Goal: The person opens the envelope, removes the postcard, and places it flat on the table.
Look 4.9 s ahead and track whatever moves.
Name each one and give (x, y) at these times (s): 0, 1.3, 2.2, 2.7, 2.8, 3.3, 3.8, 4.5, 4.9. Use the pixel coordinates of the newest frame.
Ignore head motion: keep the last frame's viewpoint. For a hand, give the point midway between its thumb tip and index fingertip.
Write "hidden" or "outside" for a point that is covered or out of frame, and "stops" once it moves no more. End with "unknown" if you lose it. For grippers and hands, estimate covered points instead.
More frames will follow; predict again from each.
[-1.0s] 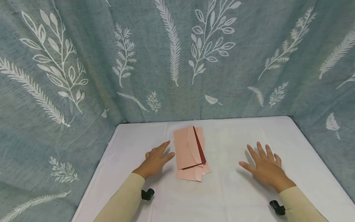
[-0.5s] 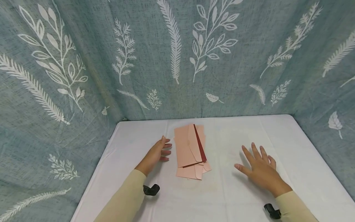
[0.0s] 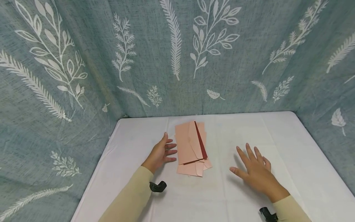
pink envelope: (189, 142) (191, 143) (191, 142) (195, 140) (195, 140) (195, 140) (197, 140) (199, 140) (201, 138)
dark red envelope: (201, 144) (201, 141) (191, 148) (185, 152) (185, 152) hidden hidden (187, 146) (188, 145)
left hand: (164, 136) (166, 137) (166, 131) (173, 132) (173, 131) (173, 131) (174, 131) (176, 129) (179, 128)
right hand: (225, 156) (221, 167) (221, 166) (223, 166) (223, 166) (221, 166) (220, 168) unknown

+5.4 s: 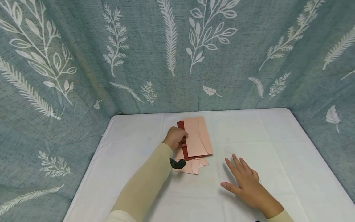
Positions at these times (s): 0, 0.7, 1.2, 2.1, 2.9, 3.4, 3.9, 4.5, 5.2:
pink envelope: (198, 136) (199, 137) (199, 138) (202, 160) (205, 178) (208, 183) (208, 175) stops
left hand: (180, 133) (181, 132) (180, 133) (182, 152) (184, 170) (186, 174) (186, 169) (190, 164) (195, 178)

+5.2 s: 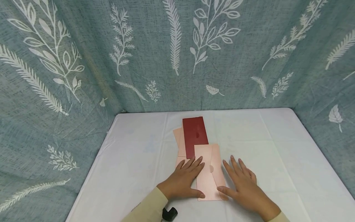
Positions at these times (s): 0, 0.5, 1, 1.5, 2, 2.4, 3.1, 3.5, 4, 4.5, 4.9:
right hand: (212, 171) (203, 168) (202, 172) (203, 171) (204, 171) (205, 169) (208, 167) (210, 167) (214, 167) (220, 167) (219, 169)

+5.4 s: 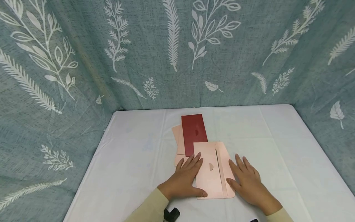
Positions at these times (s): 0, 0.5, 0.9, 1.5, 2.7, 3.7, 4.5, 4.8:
left hand: (198, 173) (206, 170) (211, 168) (211, 167) (214, 174) stops
right hand: (219, 168) (219, 167) (220, 167) (220, 167) (220, 167) (220, 166) (219, 163) (217, 161)

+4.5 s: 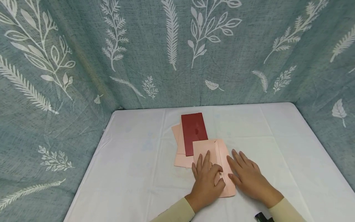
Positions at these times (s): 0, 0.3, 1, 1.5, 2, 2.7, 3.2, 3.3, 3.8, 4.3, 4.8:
right hand: (219, 163) (217, 161) (211, 160) (211, 163) (211, 163) (212, 162) (215, 162) (216, 161) (218, 160) (221, 159) unknown

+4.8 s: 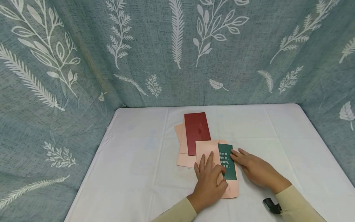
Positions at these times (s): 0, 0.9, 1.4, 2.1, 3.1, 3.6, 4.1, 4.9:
green postcard with white text: (227, 162) (228, 161) (229, 161) (229, 161) (229, 160) (229, 160) (230, 161) (236, 159)

